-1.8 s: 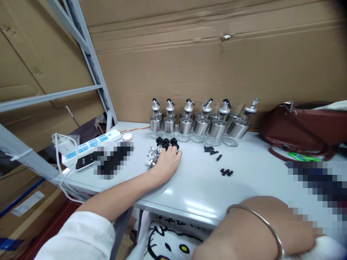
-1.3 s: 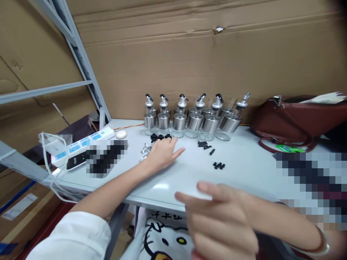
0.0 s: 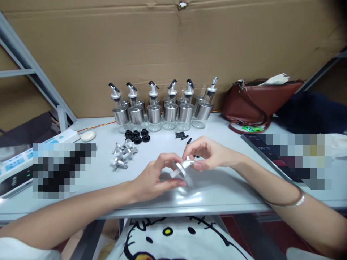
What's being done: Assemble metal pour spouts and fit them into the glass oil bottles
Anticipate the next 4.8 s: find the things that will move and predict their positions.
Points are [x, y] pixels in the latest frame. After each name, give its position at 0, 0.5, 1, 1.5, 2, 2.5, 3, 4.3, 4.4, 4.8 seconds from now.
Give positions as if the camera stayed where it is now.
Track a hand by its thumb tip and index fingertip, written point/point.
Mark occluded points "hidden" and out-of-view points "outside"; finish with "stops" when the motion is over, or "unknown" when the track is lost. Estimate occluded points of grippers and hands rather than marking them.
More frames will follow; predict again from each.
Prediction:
silver metal pour spout: [183, 168] [180, 172] [174, 167] [177, 174] [178, 171] [178, 170] [177, 169] [175, 167] stops
left hand: [183, 181]/[179, 163] [186, 193]/[189, 182] [180, 179]/[179, 169] [181, 186]/[181, 174] [181, 187]/[182, 173] [181, 183]/[182, 172] [180, 181]/[181, 172] [176, 178]/[176, 171] [176, 179]/[175, 172] [176, 177]/[170, 171]
right hand: [190, 170]/[185, 166] [187, 172]/[178, 168] [179, 150]/[178, 158] [193, 149]/[190, 150] [191, 149]/[191, 152] [190, 151]/[189, 154] [185, 148]/[186, 151] [179, 157]/[179, 152] [181, 156]/[179, 152] [182, 158]/[169, 154]

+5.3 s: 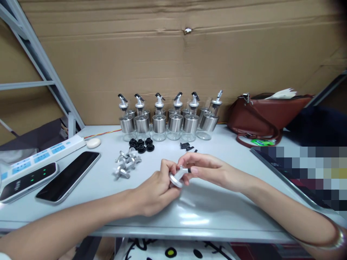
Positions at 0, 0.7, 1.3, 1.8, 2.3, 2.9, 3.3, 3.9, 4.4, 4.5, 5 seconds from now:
silver metal pour spout: [178, 177] [180, 163] [185, 152] [183, 159] [184, 164] [186, 166] [182, 171] [181, 174] [175, 160] stops
black ribbed stopper: hidden [151, 147] [162, 151] [173, 162] [173, 163] [177, 167] [176, 173] [176, 177] [174, 166] stops
left hand: [178, 186]/[174, 179] [147, 147]/[151, 149] [154, 150]/[155, 149] [164, 160]/[163, 161] [168, 159]/[165, 162] [170, 166]/[171, 164] [176, 178]/[182, 167] [176, 184]/[173, 171] [178, 169]/[171, 162] [176, 167]/[171, 162] [176, 171]/[168, 165]
right hand: [190, 172]/[180, 170] [187, 160]/[183, 157] [186, 160]/[193, 153] [186, 163]/[194, 158] [185, 169]/[190, 164] [188, 169]/[198, 163] [184, 177]/[190, 171] [181, 177]/[187, 172] [179, 167]/[172, 159] [178, 169]/[173, 160] [178, 172]/[176, 164]

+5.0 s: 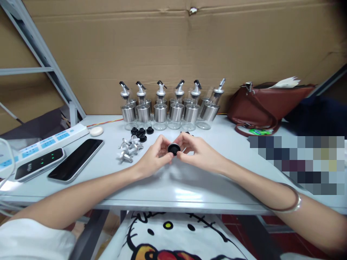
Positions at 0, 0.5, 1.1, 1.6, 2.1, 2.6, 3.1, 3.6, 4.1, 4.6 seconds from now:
small black plug: hidden hidden hidden [173, 137] [179, 142] [172, 139] [172, 140] [172, 141] [173, 142] hidden
black spout lever cap: hidden hidden hidden hidden [194, 140] [193, 140] [194, 130] [192, 133] [178, 137] [177, 137]
left hand: [176, 154]/[169, 149] [173, 163]/[169, 155] [174, 156]/[172, 142] [180, 159]/[181, 148] [174, 161]/[177, 155] [177, 150]/[171, 140] [177, 150]/[174, 141] [179, 151]/[172, 139] [179, 152]/[171, 133] [179, 151]/[172, 135]
right hand: [178, 155]/[176, 149] [179, 162]/[182, 158] [178, 152]/[182, 146] [188, 138]/[183, 139] [198, 136]/[195, 140] [201, 139]/[199, 141] [204, 132]/[202, 134] [201, 134]/[200, 135] [186, 138]/[181, 139] [185, 140]/[181, 142]

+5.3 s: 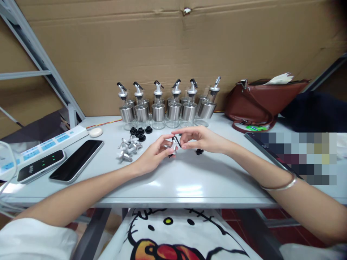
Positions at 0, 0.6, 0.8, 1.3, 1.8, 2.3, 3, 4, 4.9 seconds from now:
silver metal pour spout: [174, 146] [174, 147] [173, 148] [172, 153] [173, 152] [172, 149] [167, 157] [185, 131] [193, 122]
black ribbed stopper: [170, 155] [170, 157] [169, 158] [167, 158] [169, 158] [166, 151] hidden [180, 137] [190, 128]
black spout lever cap: [177, 141] [178, 143] [176, 145] [176, 149] [176, 148] [180, 146] [172, 157] [190, 126] [195, 114]
left hand: [176, 149]/[175, 138] [176, 151]/[175, 141] [176, 150]/[172, 145] [176, 151]/[171, 148] [176, 150]/[168, 133] [172, 141]/[166, 133] [172, 142]/[167, 136] [167, 135]/[164, 129] [111, 75]/[126, 90]
right hand: [181, 147]/[170, 136] [181, 151]/[170, 139] [180, 154]/[170, 141] [177, 157]/[175, 148] [175, 155]/[169, 146] [176, 152]/[176, 149] [172, 163]/[172, 158] [190, 119]/[184, 126] [196, 109]/[189, 120]

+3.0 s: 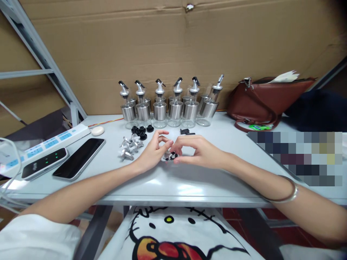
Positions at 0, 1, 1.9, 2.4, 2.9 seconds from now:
silver metal pour spout: [169, 155] [187, 130] [195, 120] [205, 117] [207, 115]
black ribbed stopper: hidden [181, 136] [191, 127] [204, 125] [202, 122]
black spout lever cap: [173, 155] [192, 124] [197, 113] [206, 108] [212, 107]
steel-sleeved glass oil bottle: hidden hidden hidden [103, 85] [176, 154]
left hand: [173, 140]/[169, 135] [168, 134]/[166, 128] [112, 73]/[128, 89] [93, 53]/[93, 56] [182, 132]/[179, 115]
right hand: [174, 162]/[174, 157] [192, 117]/[186, 125] [198, 108]/[191, 119] [210, 101]/[204, 111] [206, 111]/[211, 105]

